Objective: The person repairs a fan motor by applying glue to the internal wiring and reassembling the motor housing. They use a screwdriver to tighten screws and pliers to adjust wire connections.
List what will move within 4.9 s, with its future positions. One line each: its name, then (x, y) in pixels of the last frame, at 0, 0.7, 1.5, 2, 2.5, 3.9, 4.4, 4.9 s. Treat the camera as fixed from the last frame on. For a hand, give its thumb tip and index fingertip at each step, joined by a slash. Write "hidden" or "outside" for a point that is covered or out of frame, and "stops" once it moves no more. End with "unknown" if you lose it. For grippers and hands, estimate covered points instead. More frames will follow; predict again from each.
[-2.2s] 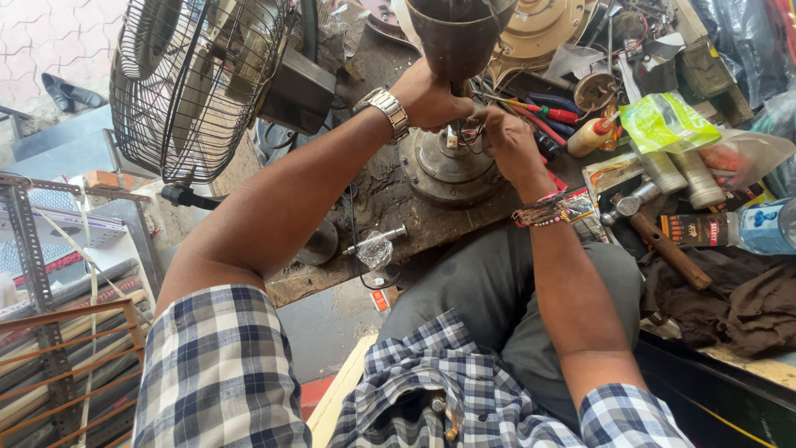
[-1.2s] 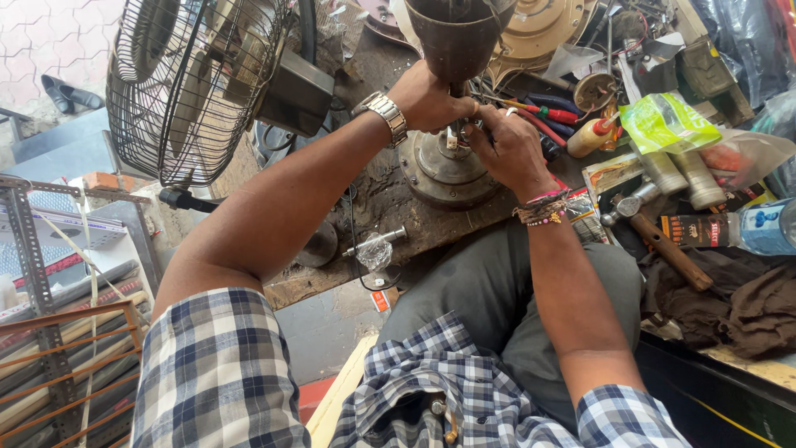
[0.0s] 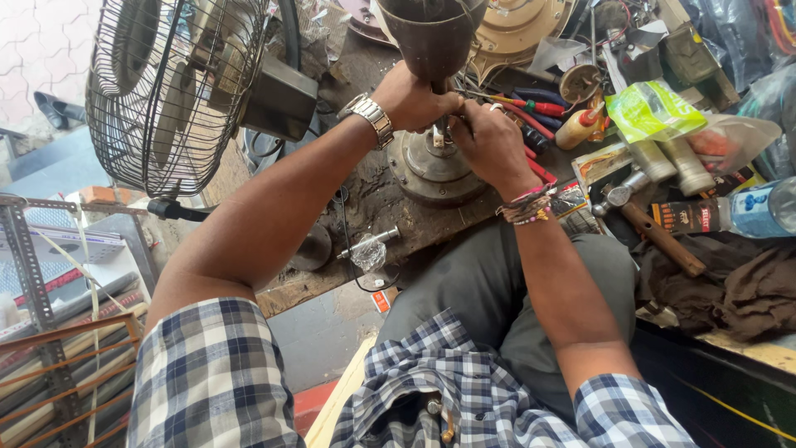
red-handled pliers: (530, 121) (530, 121) (508, 122) (507, 121) (505, 116) (507, 139) (521, 146) (499, 135)
left hand: (458, 98)/(448, 102) (457, 102)/(443, 100) (457, 99)/(434, 113) (459, 97)/(435, 113) (457, 97)/(430, 114) (447, 101)/(443, 105) stops
right hand: (451, 119)/(458, 109) (524, 138)/(530, 136) (506, 143)/(505, 121) (504, 138)/(507, 117) (502, 125)/(517, 114) (552, 176)/(545, 169) (560, 187)/(542, 152) (535, 147)/(532, 129)

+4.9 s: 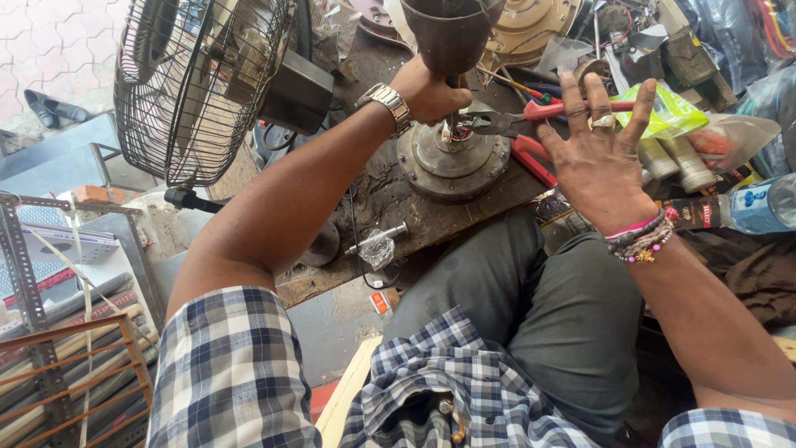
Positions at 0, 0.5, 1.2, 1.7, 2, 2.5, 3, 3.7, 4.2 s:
red-handled pliers: (525, 126) (524, 124) (523, 122) (526, 119) (529, 121) (549, 137) (501, 180) stops
left hand: (466, 93)/(459, 96) (465, 92)/(460, 96) (468, 91)/(466, 93) (469, 92)/(463, 95) (471, 90)/(462, 93) (480, 90)/(462, 101) (507, 95)/(482, 86) (515, 120)/(505, 98) (513, 125)/(503, 110)
right hand: (551, 143)/(549, 125) (545, 139)/(544, 122) (541, 143)/(539, 129) (545, 136)/(539, 118) (554, 155)/(531, 124) (542, 187)/(531, 151) (496, 216)/(491, 189) (489, 218)/(485, 188) (491, 219)/(483, 200)

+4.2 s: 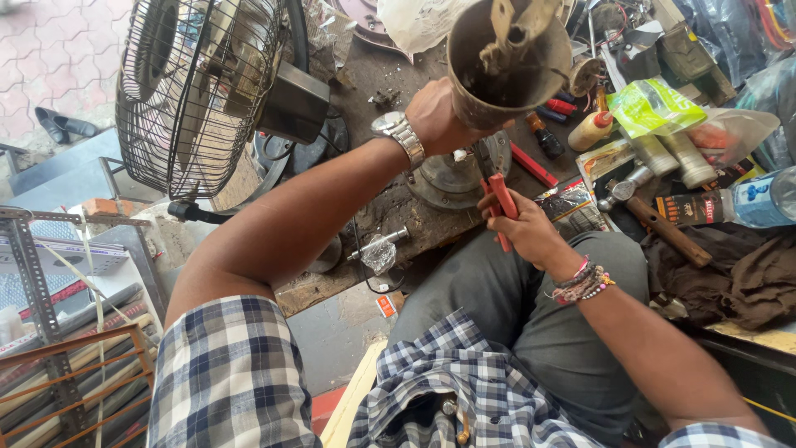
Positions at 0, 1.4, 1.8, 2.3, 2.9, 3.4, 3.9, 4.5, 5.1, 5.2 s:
ceiling fan motor with downrod and canopy: (456, 162) (459, 179) (461, 181) (459, 185) (456, 173) (451, 162) stops
red-handled pliers: (495, 187) (495, 207) (505, 205) (485, 210) (498, 199) (550, 160) (534, 137) (579, 148) stops
left hand: (506, 127)/(497, 113) (503, 150)/(498, 132) (500, 145)/(489, 135) (496, 150)/(483, 139) (497, 143)/(486, 130) (487, 107)/(475, 91) (485, 85)/(451, 85) (489, 88)/(461, 101) (489, 105)/(455, 98) (490, 93)/(445, 98)
right hand: (490, 221)/(481, 203) (489, 236)/(482, 229) (496, 250)/(485, 232) (472, 242)/(463, 234) (492, 235)/(483, 230) (544, 204)/(543, 188) (525, 150)/(533, 133) (481, 139)/(490, 131) (500, 140)/(500, 126) (498, 139)/(500, 128)

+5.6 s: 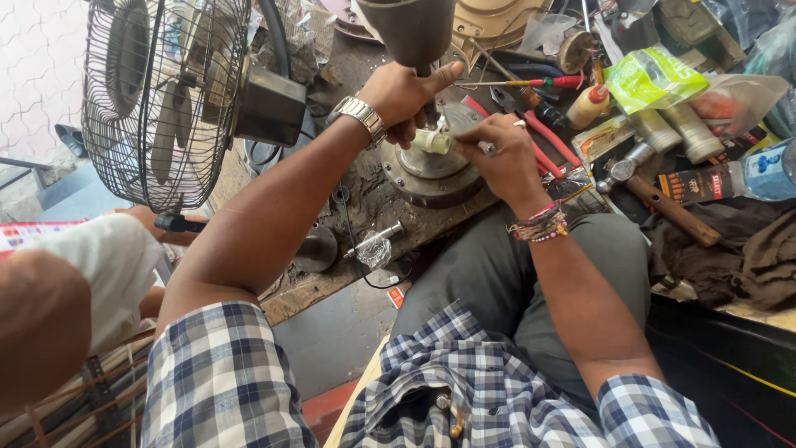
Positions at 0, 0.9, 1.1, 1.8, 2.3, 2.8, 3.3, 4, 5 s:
ceiling fan motor with downrod and canopy: (434, 152) (451, 162) (445, 158) stops
left hand: (461, 65)/(421, 114) (481, 125)/(483, 106) (476, 112)/(473, 109) (481, 96)/(475, 102) (485, 107)/(480, 111) (482, 104)/(479, 110) (482, 102)/(477, 107) (480, 102)/(477, 95) (487, 111)/(482, 111)
right hand: (456, 149)/(459, 136) (491, 127)/(496, 116) (500, 113)/(507, 95) (510, 103)/(534, 90) (498, 110)/(506, 91) (518, 99)/(502, 115) (508, 103)/(499, 126) (499, 116)/(488, 131) (503, 104)/(510, 110)

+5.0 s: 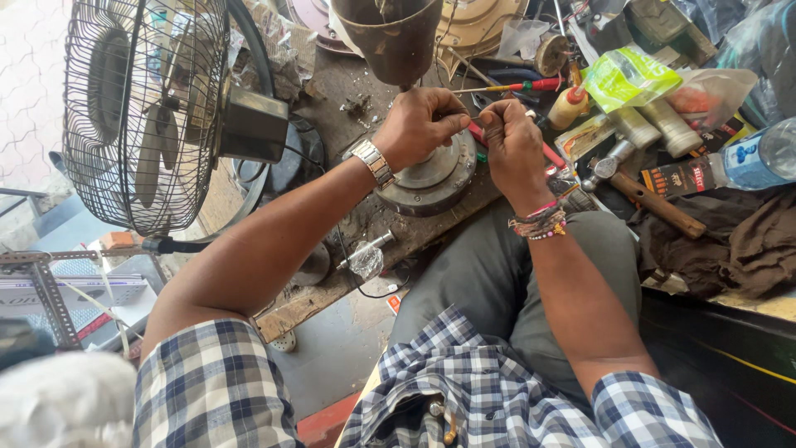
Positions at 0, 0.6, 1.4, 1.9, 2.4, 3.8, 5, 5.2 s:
ceiling fan motor with downrod and canopy: (424, 167) (424, 163) (423, 161) (422, 161) (422, 160) (421, 162) (413, 158) (411, 156)
left hand: (467, 119)/(462, 120) (464, 111)/(460, 113) (464, 110)/(460, 115) (463, 108)/(458, 113) (464, 115)/(460, 117) (463, 118)/(459, 121) (417, 139)/(408, 127) (409, 141)/(373, 125)
right hand: (482, 111)/(490, 117) (475, 129)/(491, 101) (472, 115)/(480, 111) (499, 105)/(485, 107) (486, 113)/(484, 109) (471, 130)/(474, 122) (487, 154)/(480, 147) (482, 150)/(476, 145)

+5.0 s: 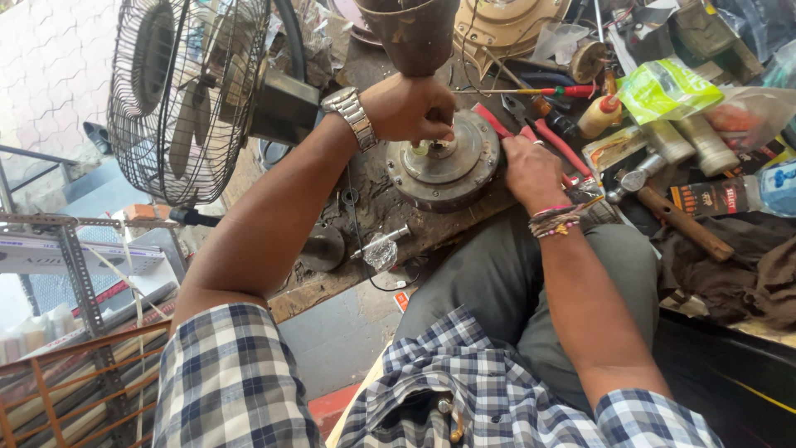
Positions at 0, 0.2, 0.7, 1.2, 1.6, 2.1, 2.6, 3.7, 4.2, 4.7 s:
ceiling fan motor with downrod and canopy: (442, 154) (439, 152) (424, 154) (422, 154) (421, 153) (421, 153) (421, 154) (421, 152) (425, 153) (435, 134)
small green-handled screwdriver: hidden hidden (525, 111) (486, 144) (476, 144) (473, 143) (471, 143) (473, 140) (479, 132) (487, 130)
left hand: (448, 136)/(439, 122) (439, 136)/(403, 117) (445, 110)/(428, 81) (447, 94)/(418, 93) (450, 92)/(422, 86) (450, 95)/(420, 90) (449, 94)/(421, 86) (449, 93)/(418, 95) (448, 88)/(427, 99) (428, 61)/(415, 78)
right hand: (515, 157)/(508, 149) (509, 152)/(504, 146) (533, 111)/(535, 106) (485, 146)/(489, 135) (480, 140)/(479, 144) (476, 138)/(475, 143) (487, 132)/(473, 140) (477, 142)/(475, 130) (485, 126)/(484, 126) (484, 127)/(484, 127)

